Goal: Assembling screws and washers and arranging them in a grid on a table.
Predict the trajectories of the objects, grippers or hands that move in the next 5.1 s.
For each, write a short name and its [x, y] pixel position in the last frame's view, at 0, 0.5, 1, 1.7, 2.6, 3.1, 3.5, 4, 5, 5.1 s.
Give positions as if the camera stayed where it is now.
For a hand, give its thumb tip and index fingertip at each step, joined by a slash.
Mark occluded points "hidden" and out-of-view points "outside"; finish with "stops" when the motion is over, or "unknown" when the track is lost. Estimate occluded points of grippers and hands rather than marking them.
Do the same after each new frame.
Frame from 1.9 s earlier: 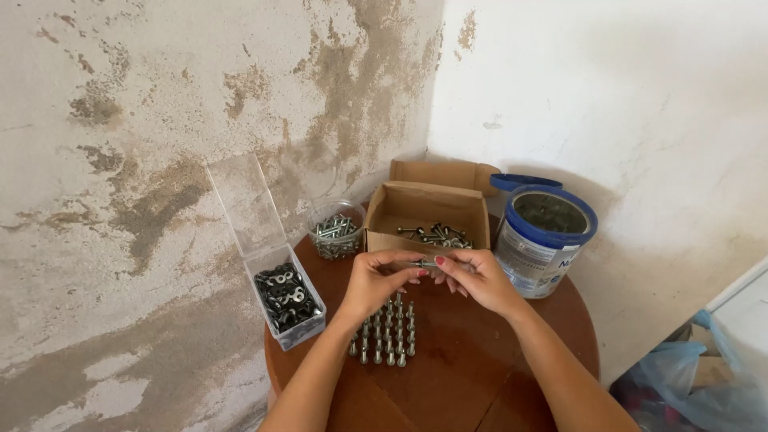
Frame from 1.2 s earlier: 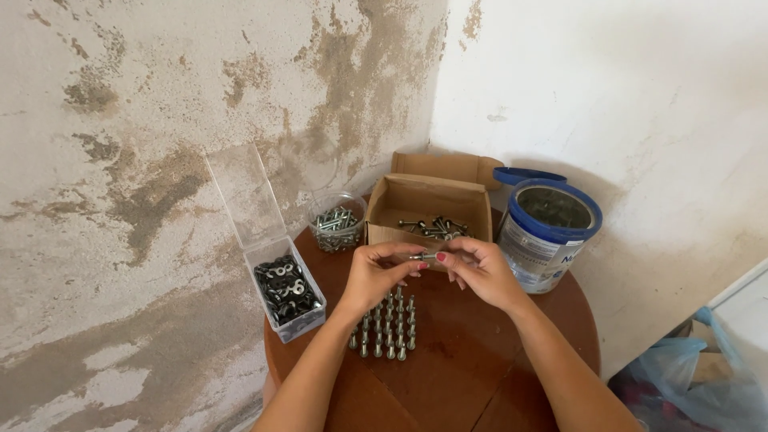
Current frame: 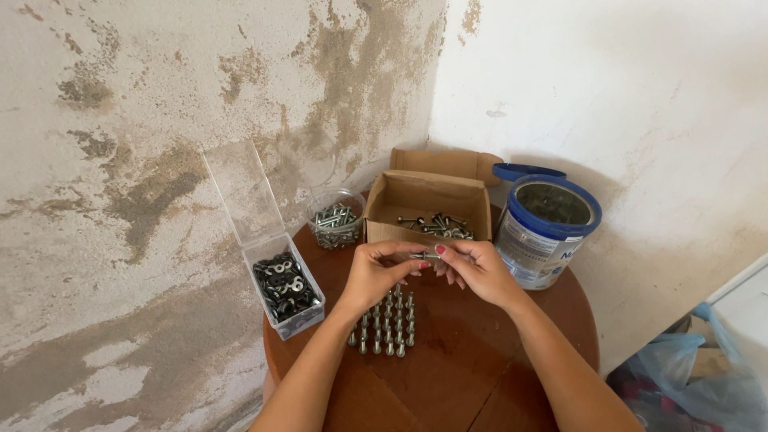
silver screw with fitted washers: [425, 254] [423, 254] [424, 255] [422, 254] [420, 254] [424, 258] [426, 254] [442, 254] [422, 256] [422, 257]
right hand: [440, 249]/[430, 256] [435, 254]/[435, 247] [439, 249]/[430, 258] [437, 254]/[429, 251] [437, 256]/[434, 248] [438, 248]/[429, 262] [438, 260]/[439, 246] [464, 244]/[463, 276] [434, 254]/[430, 254] [435, 250]/[429, 259]

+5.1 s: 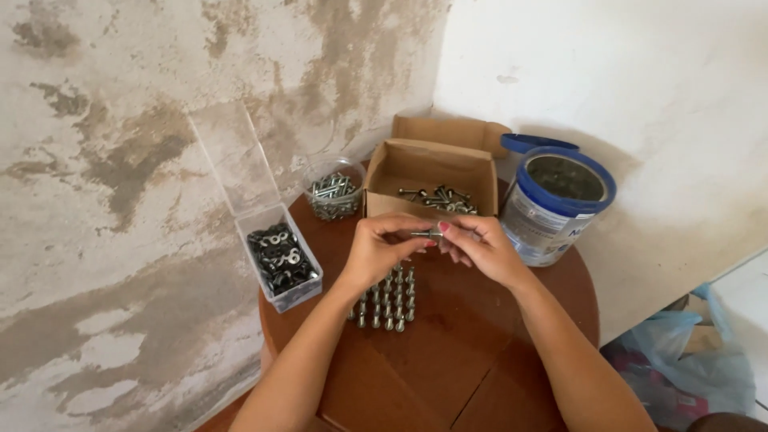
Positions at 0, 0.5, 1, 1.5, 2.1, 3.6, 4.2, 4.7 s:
right hand: [442, 227]/[435, 237] [439, 234]/[438, 223] [443, 224]/[432, 239] [439, 236]/[437, 230] [443, 223]/[435, 246] [439, 230]/[435, 246] [449, 219]/[439, 227] [433, 238]/[421, 247]

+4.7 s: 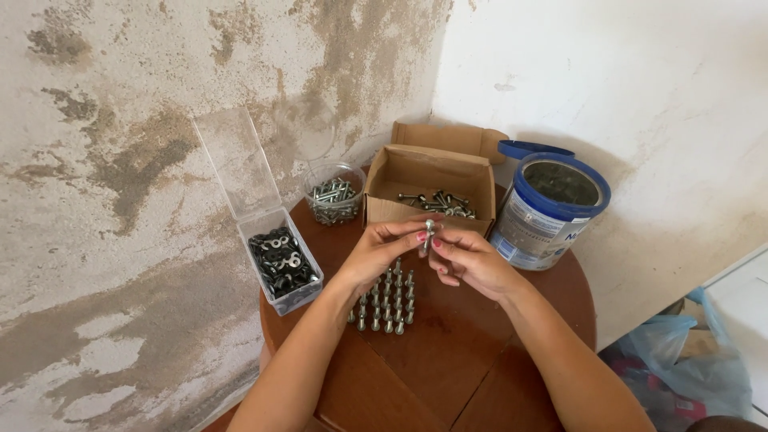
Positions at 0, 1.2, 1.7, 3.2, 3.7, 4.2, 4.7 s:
right hand: [431, 240]/[419, 249] [429, 245]/[419, 249] [425, 255]/[426, 245] [427, 255]/[427, 255] [417, 261]/[422, 245] [432, 248]/[424, 251] [433, 242]/[419, 235]

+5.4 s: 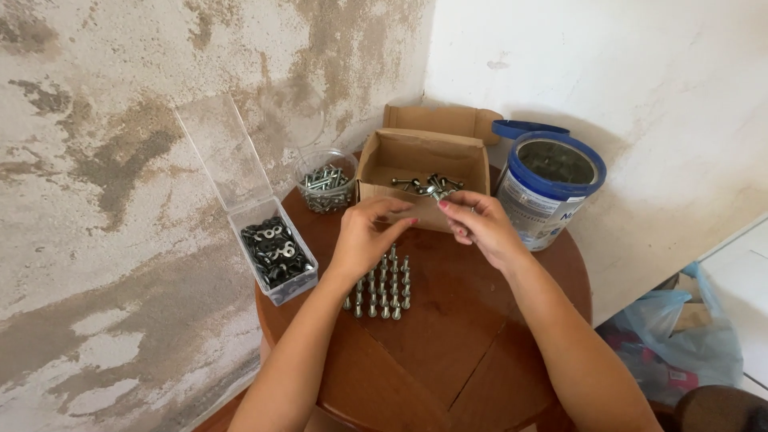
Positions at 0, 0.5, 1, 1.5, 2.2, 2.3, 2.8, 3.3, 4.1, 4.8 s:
silver hex-head screw: [406, 264] [406, 264] [408, 258] [419, 215] [420, 208] [419, 208] [417, 211] [423, 203] [436, 195] [430, 202]
small black washer: hidden hidden hidden hidden hidden hidden hidden [380, 193] [415, 192] [414, 200]
left hand: [418, 221]/[412, 206] [413, 255]/[421, 247] [410, 253]/[416, 248] [409, 209]/[406, 199] [272, 232]/[273, 224] [259, 240]/[259, 238] [264, 247]/[258, 242] [384, 202]/[377, 187] [418, 195]/[411, 186] [422, 210]/[414, 184]
right hand: [444, 206]/[440, 205] [451, 196]/[447, 188] [446, 201]/[442, 193] [431, 219]/[426, 212] [436, 212]/[431, 205] [435, 214]/[430, 206] [434, 216]/[428, 208] [437, 211]/[431, 202] [449, 203]/[446, 194] [443, 207]/[440, 198]

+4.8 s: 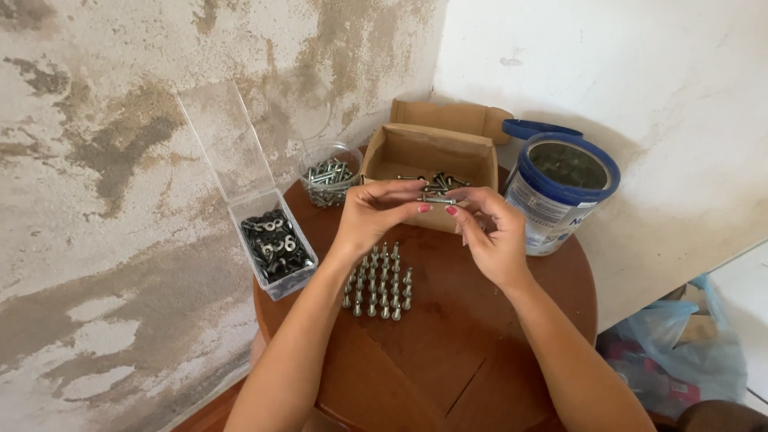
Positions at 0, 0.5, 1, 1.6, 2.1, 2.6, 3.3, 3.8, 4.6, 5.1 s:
small black washer: [424, 198] [423, 199] [425, 206] [425, 205] [425, 202] [427, 206] [428, 204] [431, 210] stops
left hand: [432, 209]/[424, 182] [433, 212]/[427, 189] [433, 213]/[432, 193] [432, 212]/[431, 193] [433, 212]/[430, 193] [435, 216]/[434, 196] [436, 216]/[432, 195] [439, 218]/[438, 199] [437, 217]/[435, 197] [441, 220]/[441, 200]
right hand: [453, 206]/[450, 197] [451, 206]/[453, 195] [455, 203]/[446, 218] [452, 203]/[447, 206] [447, 209]/[449, 193] [452, 204]/[448, 203] [448, 210]/[450, 196] [454, 201]/[447, 215] [447, 212]/[448, 200] [453, 199]/[445, 222]

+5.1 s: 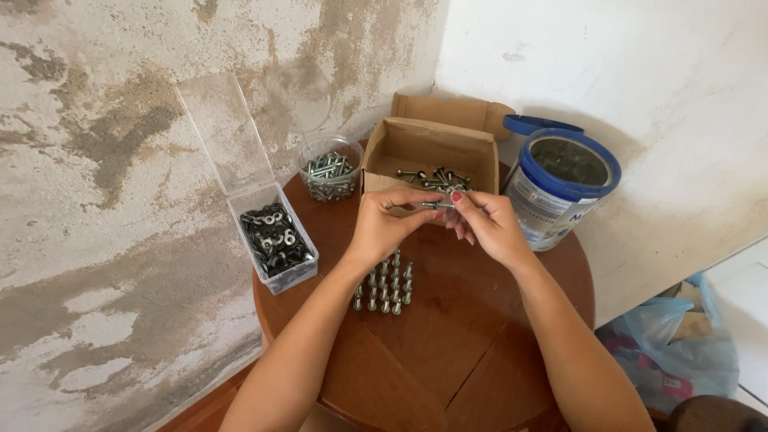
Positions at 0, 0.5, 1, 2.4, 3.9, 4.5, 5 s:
right hand: [455, 193]/[446, 216] [449, 204]/[448, 199] [456, 190]/[448, 215] [450, 200]/[443, 210] [448, 207]/[447, 201] [451, 193]/[444, 215] [450, 203]/[444, 202]

